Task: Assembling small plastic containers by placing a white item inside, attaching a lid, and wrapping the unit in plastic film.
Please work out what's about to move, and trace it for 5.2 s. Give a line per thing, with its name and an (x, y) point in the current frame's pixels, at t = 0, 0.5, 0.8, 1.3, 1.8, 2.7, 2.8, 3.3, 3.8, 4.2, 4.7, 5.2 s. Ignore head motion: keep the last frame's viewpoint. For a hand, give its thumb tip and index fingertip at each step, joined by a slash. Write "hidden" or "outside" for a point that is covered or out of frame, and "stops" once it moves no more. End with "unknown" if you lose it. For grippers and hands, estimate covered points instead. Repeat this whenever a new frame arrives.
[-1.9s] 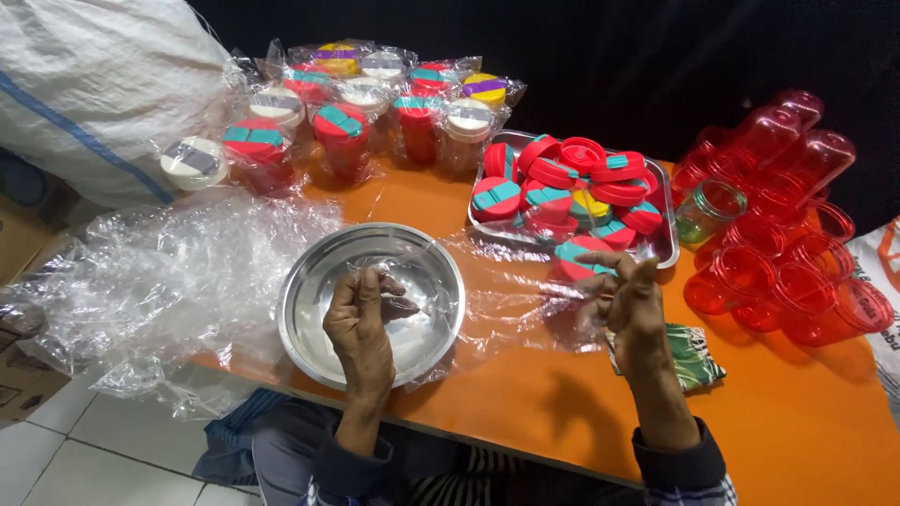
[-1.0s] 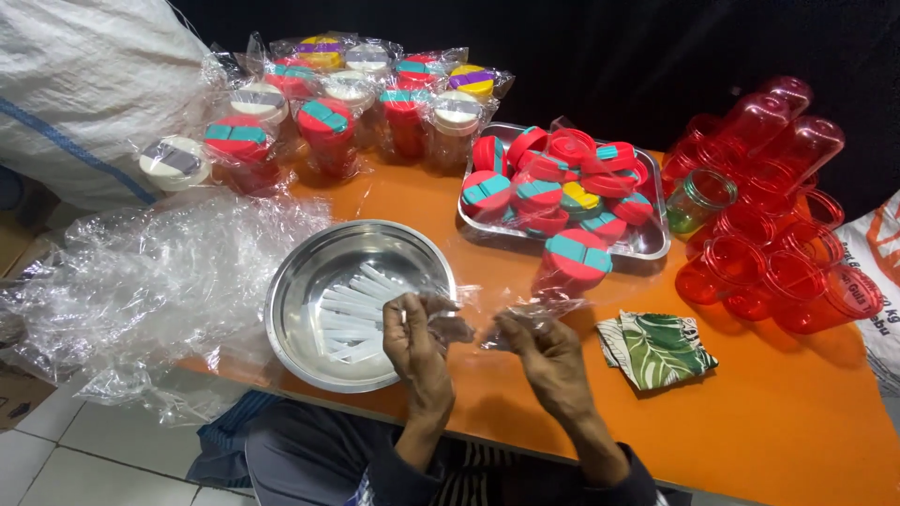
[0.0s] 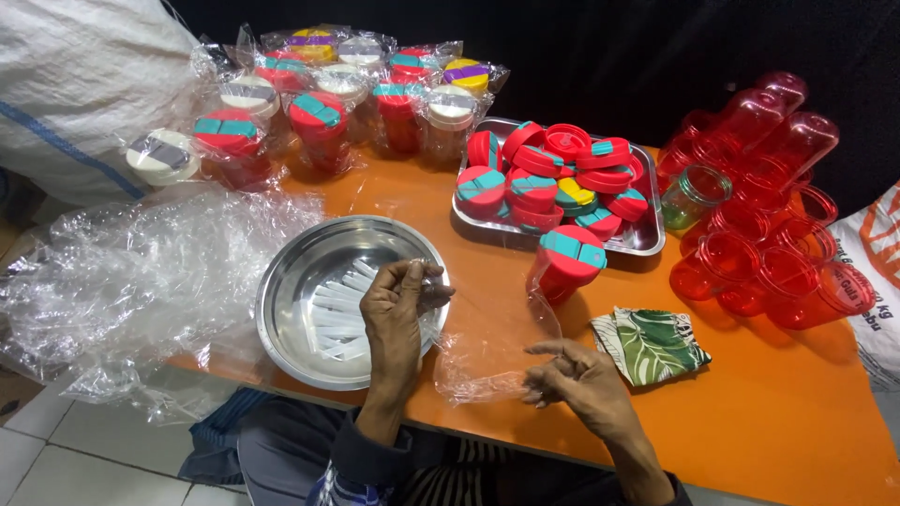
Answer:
red container with red and teal lid: (565, 264) (565, 264) (565, 264) (565, 264) (565, 264) (565, 264) (565, 264) (565, 261) (561, 268) (548, 278) (544, 292) (543, 297)
clear plastic bag: (489, 337) (515, 351) (548, 355) (518, 384) (504, 392) (511, 408) (516, 410) (517, 386) (525, 393) (528, 399) (529, 394) (534, 393)
left hand: (416, 264)/(426, 268) (486, 316)/(470, 291) (486, 370)/(489, 345) (498, 334)/(494, 324) (485, 344)/(496, 303) (499, 348)/(502, 349) (506, 350)/(508, 346) (513, 336)/(509, 327) (521, 339)/(523, 347) (543, 343)/(541, 328) (529, 344)/(486, 268) (558, 337)/(504, 257)
right hand: (532, 370)/(525, 350) (561, 324)/(555, 319) (609, 307)/(604, 302) (557, 346)/(557, 338) (513, 362)/(521, 324) (573, 298)/(607, 268) (548, 294)/(595, 224) (543, 272)/(582, 218) (548, 272)/(583, 216) (528, 271)/(561, 231) (529, 293)/(554, 245) (531, 315)/(547, 259)

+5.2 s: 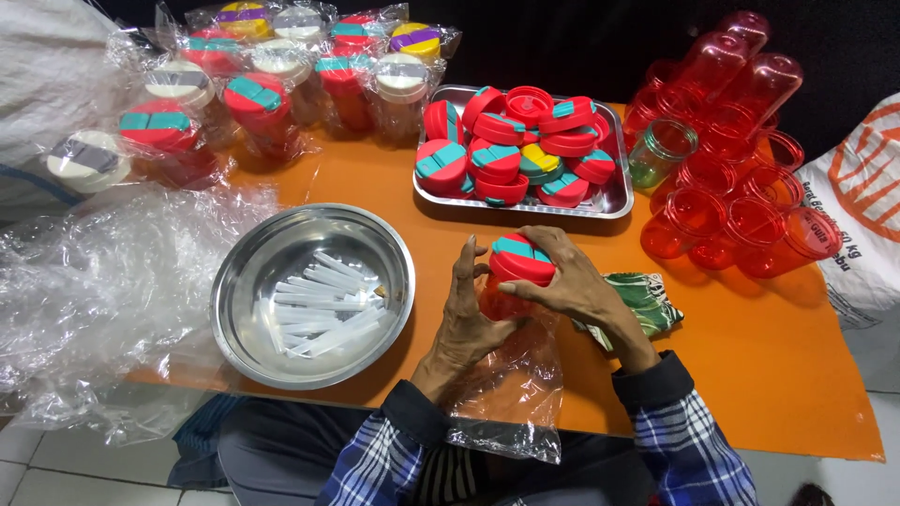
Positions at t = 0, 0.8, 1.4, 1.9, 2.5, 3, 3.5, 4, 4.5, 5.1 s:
red container with red and teal lid: (515, 274) (520, 255) (515, 251) (499, 275) (499, 288) (506, 292) (503, 301) (503, 301) (504, 307) (500, 297)
clear plastic bag: (512, 372) (508, 322) (505, 304) (499, 300) (505, 304) (507, 303) (501, 306) (504, 292) (504, 281) (496, 279)
left hand: (533, 313)/(471, 237) (551, 285)/(469, 206) (528, 324)/(474, 225) (521, 309)/(462, 216) (519, 331)/(467, 235) (519, 346)/(478, 239) (477, 276)/(436, 237) (450, 249)/(457, 229) (457, 214)/(460, 192) (461, 197)/(460, 185)
right hand: (504, 294)/(517, 234) (505, 291)/(527, 200) (498, 269)/(525, 191) (496, 325)/(498, 211) (527, 256)/(524, 257) (548, 251)/(537, 247) (539, 259)/(536, 230) (569, 253)/(562, 230) (576, 214)/(570, 182) (515, 261)/(497, 259)

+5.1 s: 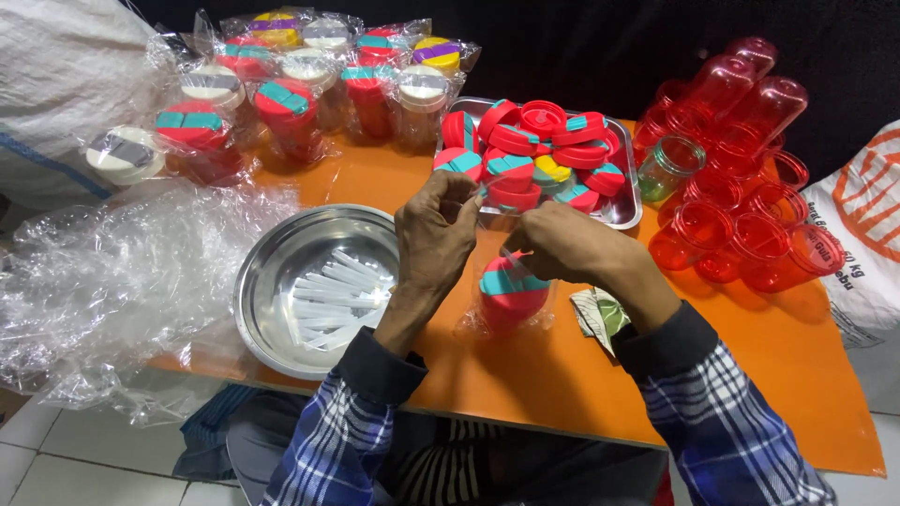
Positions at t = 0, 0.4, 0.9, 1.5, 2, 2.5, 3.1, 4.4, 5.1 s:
clear plastic bag: (509, 278) (508, 280) (507, 284) (519, 300) (518, 288) (519, 286) (530, 275) (540, 280) (533, 272)
left hand: (479, 199)/(479, 188) (487, 195)/(491, 176) (494, 200)/(492, 187) (519, 371)/(502, 259) (504, 343)/(479, 270) (509, 341)/(482, 273) (513, 344)/(477, 285) (491, 260)/(480, 251) (510, 281)/(476, 172)
right hand: (527, 263)/(509, 261) (534, 262)/(541, 271) (533, 274)/(522, 268) (531, 349)/(519, 290) (532, 334)/(533, 295) (532, 325)/(516, 288) (562, 280)/(552, 251) (621, 269)/(622, 258) (654, 276)/(696, 148)

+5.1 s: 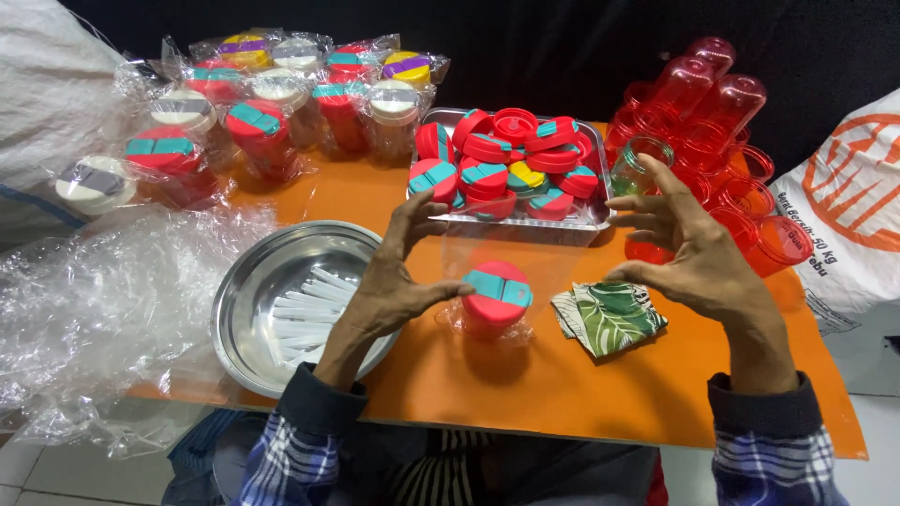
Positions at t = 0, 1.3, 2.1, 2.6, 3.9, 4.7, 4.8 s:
left hand: (472, 293)/(434, 188) (506, 348)/(458, 230) (496, 329)/(459, 243) (489, 334)/(459, 244) (451, 246)/(460, 238) (495, 283)/(487, 241) (494, 280)/(485, 243)
right hand: (613, 280)/(644, 154) (554, 229)/(528, 225) (495, 328)/(511, 284) (492, 326)/(498, 275) (591, 248)/(576, 214) (514, 296)/(538, 223) (515, 289)/(532, 233)

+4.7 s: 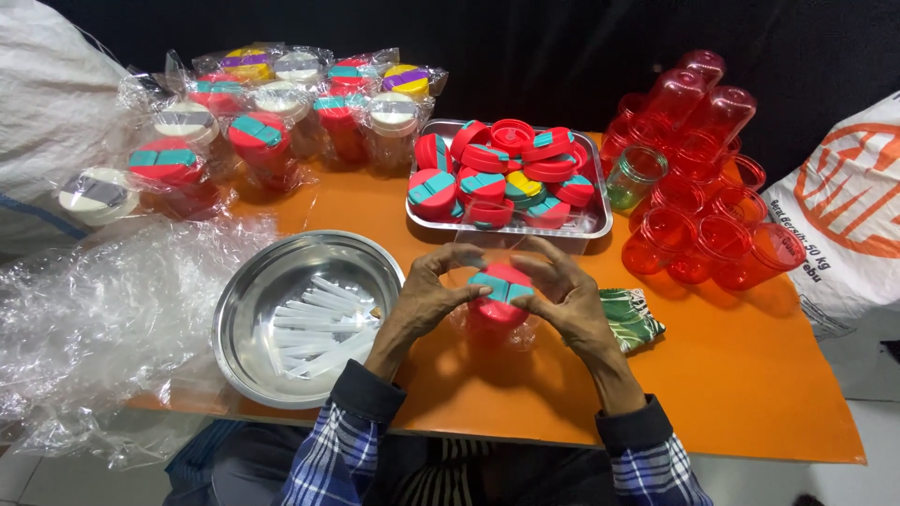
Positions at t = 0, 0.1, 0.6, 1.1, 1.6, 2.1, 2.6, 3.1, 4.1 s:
clear plastic bag: (499, 285) (501, 285) (497, 293) (494, 303) (496, 297) (498, 306) (495, 305) stops
left hand: (495, 292)/(486, 250) (493, 289)/(484, 252) (482, 278)/(479, 269) (465, 276)/(479, 270) (475, 271)/(466, 267) (465, 303)/(461, 268) (462, 272)/(447, 285) (462, 301)/(421, 277) (459, 331)/(443, 309)
right hand: (513, 304)/(536, 232) (514, 297)/(530, 242) (512, 289)/(518, 273) (528, 298)/(527, 292) (532, 297)/(533, 277) (544, 308)/(525, 307) (535, 307)/(531, 307) (540, 323)/(545, 330) (530, 325)/(536, 305)

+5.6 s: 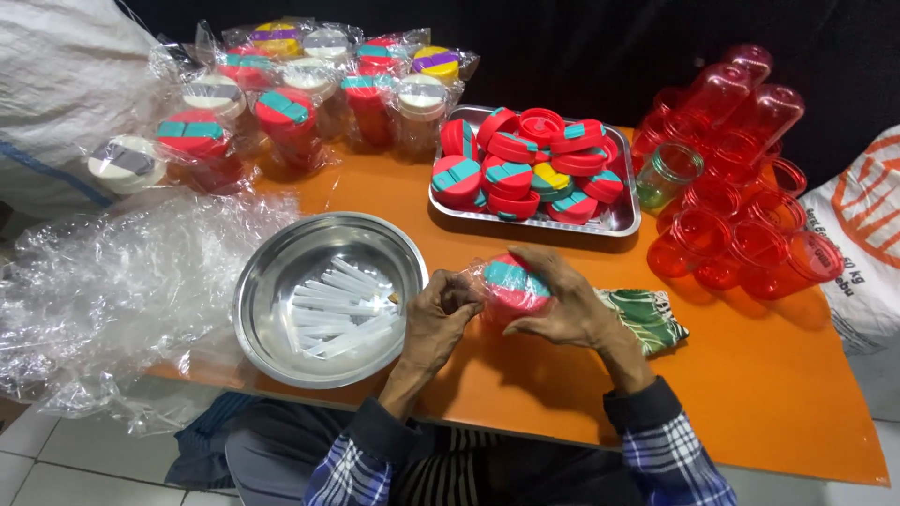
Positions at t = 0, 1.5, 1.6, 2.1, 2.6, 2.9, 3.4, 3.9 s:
left hand: (482, 305)/(472, 285) (539, 319)/(480, 273) (539, 319)/(484, 272) (502, 292)/(502, 262) (493, 256)/(512, 269) (495, 255)/(515, 267) (463, 251)/(493, 246) (451, 293)/(434, 270)
right hand: (503, 334)/(510, 248) (491, 313)/(547, 267) (488, 314)/(548, 267) (491, 324)/(552, 268) (566, 335)/(562, 283) (511, 358)/(515, 239) (493, 339)/(510, 254) (481, 328)/(519, 253)

